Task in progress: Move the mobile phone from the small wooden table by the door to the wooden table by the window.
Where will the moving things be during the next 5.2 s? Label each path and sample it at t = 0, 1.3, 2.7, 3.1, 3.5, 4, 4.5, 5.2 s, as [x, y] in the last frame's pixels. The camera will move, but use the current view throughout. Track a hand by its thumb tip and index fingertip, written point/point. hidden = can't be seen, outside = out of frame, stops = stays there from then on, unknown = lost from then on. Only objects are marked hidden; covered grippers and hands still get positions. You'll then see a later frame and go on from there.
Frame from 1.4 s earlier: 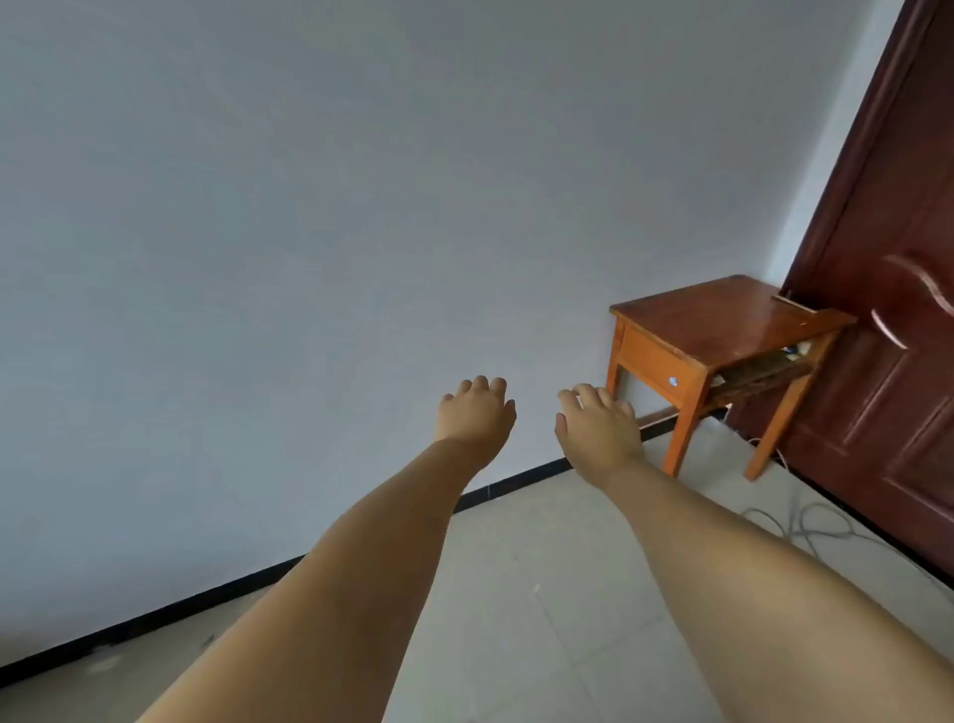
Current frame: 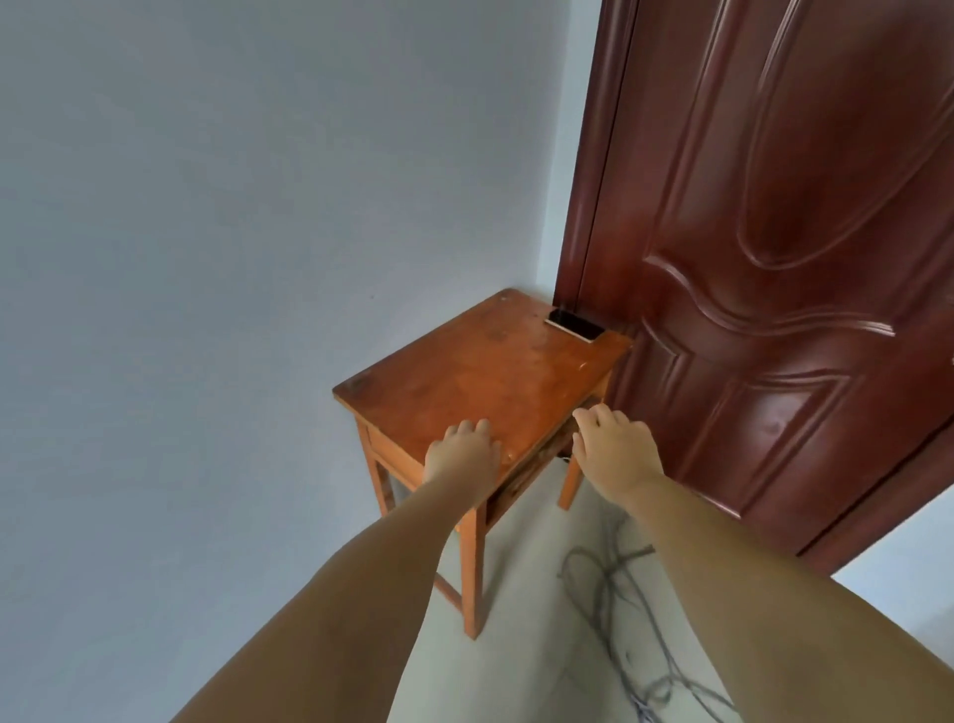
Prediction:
black smartphone: [575, 323] [566, 320] [514, 279] [421, 344] [254, 665] hidden hidden hidden
left hand: [495, 435]/[486, 432] [539, 332]/[529, 324] [479, 318]/[459, 306] [385, 424]/[350, 430] outside unknown
right hand: [576, 430]/[577, 413] [561, 336]/[577, 309] [512, 302]/[513, 276] [419, 379]/[402, 342] [260, 702]/[205, 625] unknown

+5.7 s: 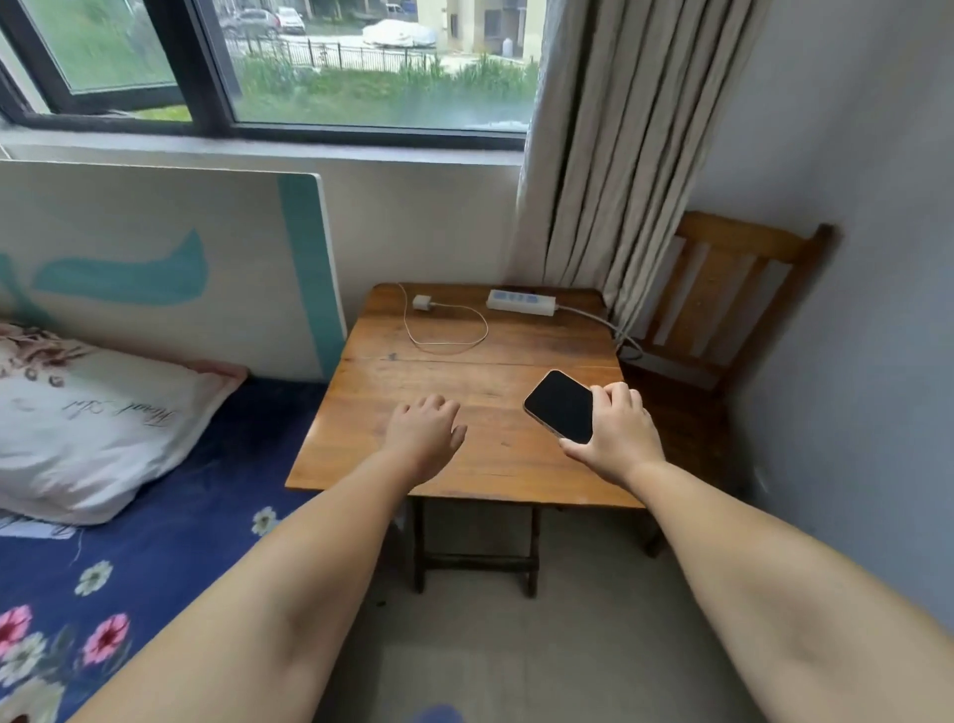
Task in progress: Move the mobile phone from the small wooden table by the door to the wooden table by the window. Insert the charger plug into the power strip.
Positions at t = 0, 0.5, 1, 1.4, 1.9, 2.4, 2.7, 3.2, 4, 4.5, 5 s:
black smartphone: [569, 410] [530, 300] [529, 318] [530, 327] [522, 307] stops
white charger plug: [422, 303] [422, 303] [422, 303] [422, 303] [422, 303] [423, 303] [436, 293] [526, 287] [531, 286] [512, 284] [512, 283]
white charging cable: [440, 352] [440, 352] [440, 352] [440, 352] [440, 352] [427, 368] [423, 373] [492, 368] [527, 358] stops
left hand: [464, 422]/[453, 408] [478, 347]/[472, 343] [491, 373]/[493, 359] [489, 375]/[491, 363] [458, 337]/[459, 333] [405, 302]/[401, 307] [411, 309]/[408, 312] [471, 319]/[476, 314] [459, 301]/[472, 306] [471, 306]/[481, 312] [474, 311]/[484, 313]
right hand: [558, 439]/[591, 400] [532, 352]/[560, 337] [527, 363]/[553, 352] [529, 373]/[557, 359] [487, 310]/[494, 306] [437, 307]/[441, 309] [453, 294]/[450, 297] [533, 282]/[533, 288] [526, 293]/[541, 290] [513, 293]/[522, 286] [510, 294]/[514, 290]

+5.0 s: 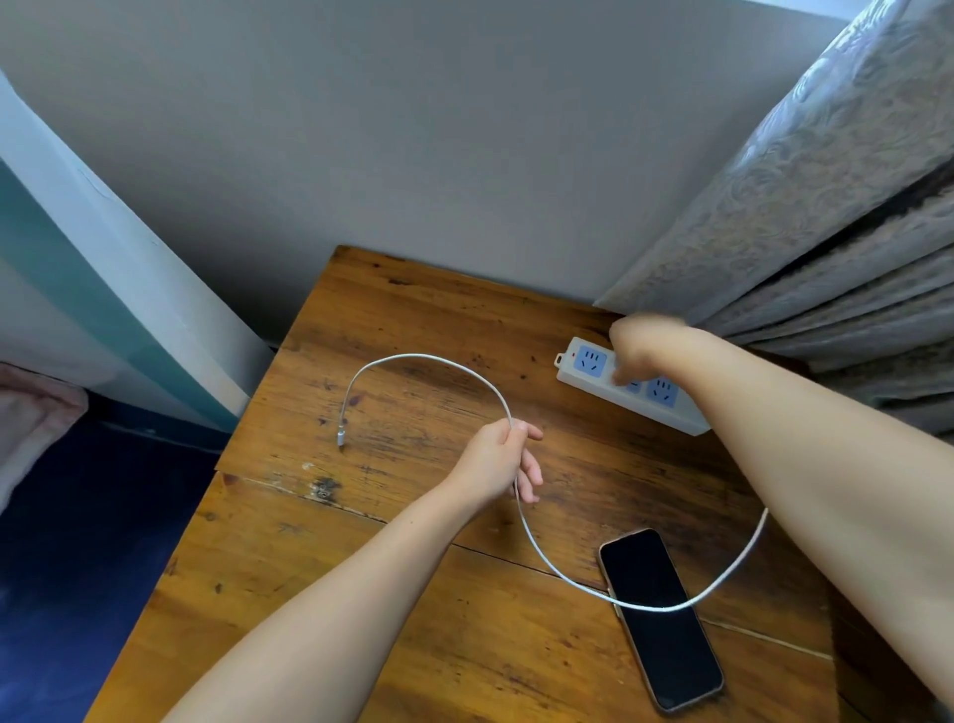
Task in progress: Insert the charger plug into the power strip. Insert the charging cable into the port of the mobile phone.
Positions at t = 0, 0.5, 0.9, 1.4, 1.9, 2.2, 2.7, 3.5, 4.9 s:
black smartphone: [660, 619] [660, 619] [660, 619] [660, 619] [678, 640] [622, 559] [462, 466] [457, 458] [552, 492]
white charging cable: [614, 601] [685, 688] [905, 708] outside [629, 720] outside outside outside outside
left hand: [522, 422]/[545, 437] [702, 547]/[706, 587] outside [636, 610]/[657, 626] [594, 537]/[620, 552] [531, 456]/[602, 469] [379, 397]/[483, 392] [385, 381]/[486, 376] [472, 367]/[569, 384]
right hand: [615, 376]/[626, 359] [533, 371]/[519, 422] [738, 487]/[695, 488] [738, 596]/[713, 609] [690, 569]/[672, 557] [684, 493]/[658, 480] [559, 514]/[545, 554] [517, 543]/[486, 563] [533, 589]/[508, 604]

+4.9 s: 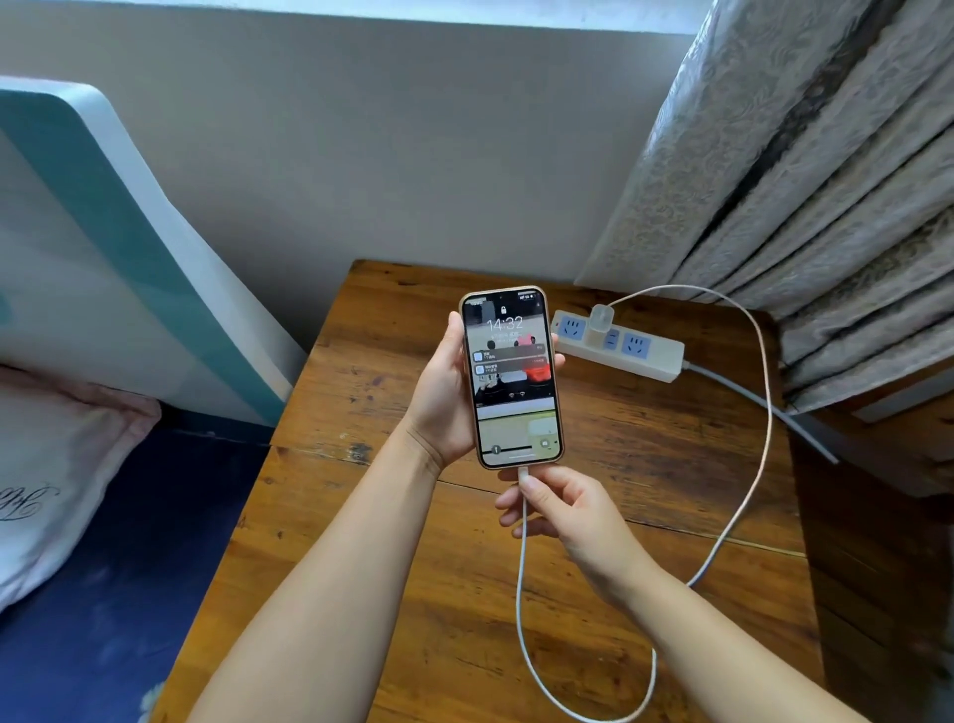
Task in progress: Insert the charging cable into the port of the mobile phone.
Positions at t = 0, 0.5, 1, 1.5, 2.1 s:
black smartphone: [511, 377] [505, 385] [499, 383] [493, 407] [456, 418]
white charging cable: [701, 574] [697, 564] [697, 563] [709, 549] [690, 537]
left hand: [457, 315]/[533, 322] [450, 324]/[521, 330] [441, 322]/[512, 324] [433, 365]/[467, 359] [407, 369]/[430, 376]
right hand: [520, 478]/[502, 491] [516, 482]/[498, 495] [512, 478]/[495, 486] [554, 450]/[534, 436] [507, 450]/[499, 445]

